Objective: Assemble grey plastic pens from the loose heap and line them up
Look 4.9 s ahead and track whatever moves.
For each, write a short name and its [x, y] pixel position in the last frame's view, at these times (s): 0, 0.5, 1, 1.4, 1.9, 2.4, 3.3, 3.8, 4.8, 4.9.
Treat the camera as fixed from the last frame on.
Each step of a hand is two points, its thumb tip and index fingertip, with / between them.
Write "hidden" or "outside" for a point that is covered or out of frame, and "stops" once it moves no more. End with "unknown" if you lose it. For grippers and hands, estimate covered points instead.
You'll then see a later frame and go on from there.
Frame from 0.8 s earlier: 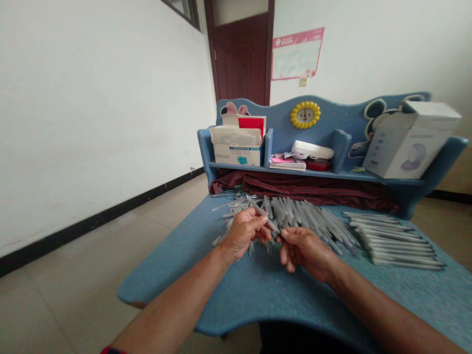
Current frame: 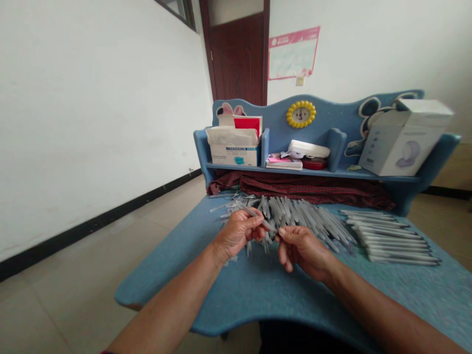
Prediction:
grey plastic pen: [259, 218] [260, 217] [259, 218] [266, 213] [261, 218] [267, 220] [276, 208] [267, 216] [271, 217] [271, 218]
left hand: [265, 219]/[262, 218] [262, 215]/[258, 214] [264, 218]/[261, 217] [264, 216]/[262, 212] [268, 222]/[266, 221] [241, 250]/[241, 250] [254, 198]/[253, 193] [247, 194]/[243, 197] [255, 202]/[249, 205] [255, 204]/[250, 205]
right hand: [278, 229]/[276, 242] [279, 227]/[280, 235] [275, 232]/[278, 241] [277, 224]/[279, 235] [274, 232]/[273, 238] [278, 233]/[281, 244] [284, 223]/[287, 236] [278, 232]/[280, 243] [282, 231]/[283, 241] [282, 230]/[284, 241]

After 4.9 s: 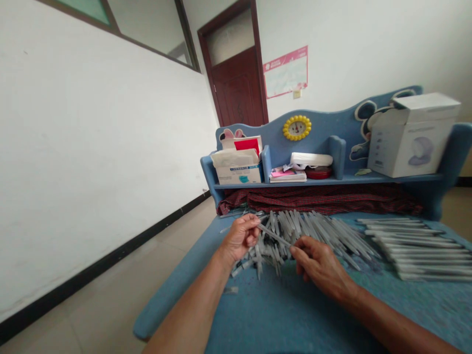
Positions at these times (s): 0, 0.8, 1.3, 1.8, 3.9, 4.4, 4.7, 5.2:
grey plastic pen: [277, 237] [281, 236] [281, 234] [288, 230] [438, 290] stops
left hand: [262, 222]/[257, 223] [268, 226]/[260, 226] [267, 221]/[258, 224] [275, 223]/[270, 226] [269, 239]/[264, 243] [264, 238]/[261, 240] [259, 237]/[256, 240] [262, 246]/[259, 249]
right hand: [292, 249]/[296, 260] [297, 246]/[295, 256] [294, 246]/[294, 254] [300, 240]/[297, 240] [333, 295]/[337, 302] [274, 263]/[279, 260] [274, 264]/[275, 261] [279, 265]/[278, 261]

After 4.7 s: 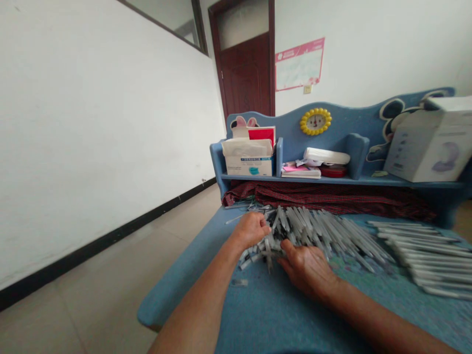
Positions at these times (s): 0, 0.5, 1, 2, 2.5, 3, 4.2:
grey plastic pen: hidden hidden hidden [260, 209] [291, 232] [286, 217] [266, 211]
thin pen refill: hidden hidden hidden [297, 228] [315, 221] [308, 219] hidden
left hand: [269, 230]/[266, 232] [272, 239]/[268, 242] [265, 233]/[266, 235] [251, 219]/[253, 221] [280, 239]/[283, 241] [287, 225]/[286, 217] [273, 208]/[271, 215]
right hand: [285, 258]/[285, 256] [291, 259]/[289, 256] [295, 258]/[295, 251] [304, 234]/[303, 235] [315, 217]/[311, 217] [317, 216]/[318, 220] [317, 240]/[322, 247]

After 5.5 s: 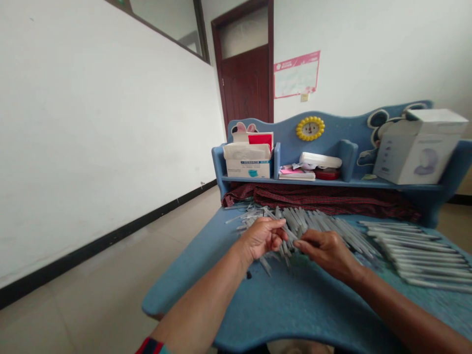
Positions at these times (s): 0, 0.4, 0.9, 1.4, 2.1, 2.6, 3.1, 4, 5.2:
grey plastic pen: [281, 226] [265, 211] [257, 206] [255, 206] [252, 206] [253, 206] [261, 208] [273, 216] [276, 218]
small black pen tip: [249, 275] [249, 275] [249, 275] [249, 275] [249, 275] [248, 275] [289, 227] stops
left hand: [285, 221]/[283, 228] [272, 207]/[272, 215] [258, 202]/[261, 209] [258, 201]/[259, 207] [254, 201]/[256, 207] [255, 201]/[256, 207] [263, 203]/[265, 209] [277, 211]/[275, 218] [279, 214]/[276, 220]
right hand: [297, 244]/[305, 254] [293, 253]/[301, 263] [277, 278]/[280, 283] [291, 263]/[296, 273] [269, 283]/[274, 289] [256, 279]/[256, 282] [290, 229]/[289, 232] [292, 230]/[291, 234] [293, 226]/[296, 241]

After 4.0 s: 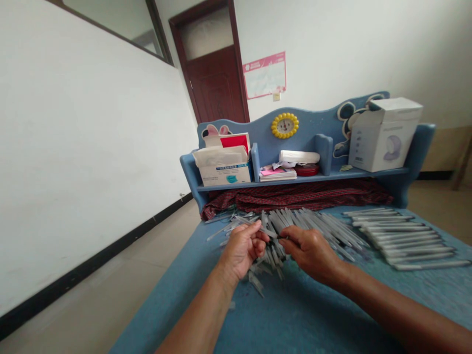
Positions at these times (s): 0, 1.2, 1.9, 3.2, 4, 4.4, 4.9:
grey plastic pen: [259, 228] [262, 229] [263, 230] [261, 228] [261, 227] [261, 225] [246, 220]
left hand: [262, 222]/[261, 229] [265, 224]/[262, 231] [265, 224]/[263, 230] [265, 224]/[264, 229] [263, 222]/[260, 229] [264, 227]/[261, 222] [251, 219]/[250, 221]
right hand: [281, 241]/[280, 245] [281, 236]/[286, 252] [281, 240]/[282, 242] [279, 242]/[281, 244] [280, 235]/[282, 248] [284, 232]/[283, 245] [270, 262]/[276, 275]

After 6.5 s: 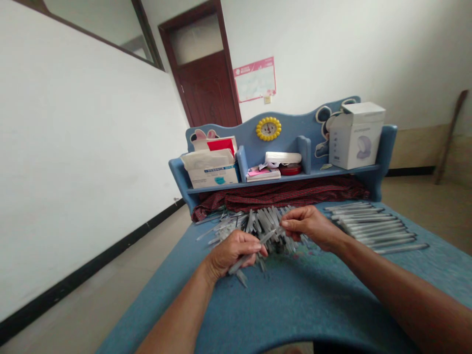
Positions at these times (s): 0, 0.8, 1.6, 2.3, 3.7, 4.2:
grey plastic pen: [253, 250] [258, 257] [265, 242] [264, 244] [386, 250] [398, 255]
small translucent pen cap: [281, 227] [276, 239] [276, 221] hidden hidden hidden
left hand: [261, 247]/[266, 257] [270, 251]/[271, 262] [269, 240]/[268, 247] [280, 242]/[276, 245] [258, 231]/[257, 236] [253, 230]/[251, 238]
right hand: [281, 224]/[284, 230] [277, 232]/[281, 238] [276, 223]/[277, 219] [272, 228]/[276, 235] [361, 249]/[361, 256] [266, 256]/[267, 253]

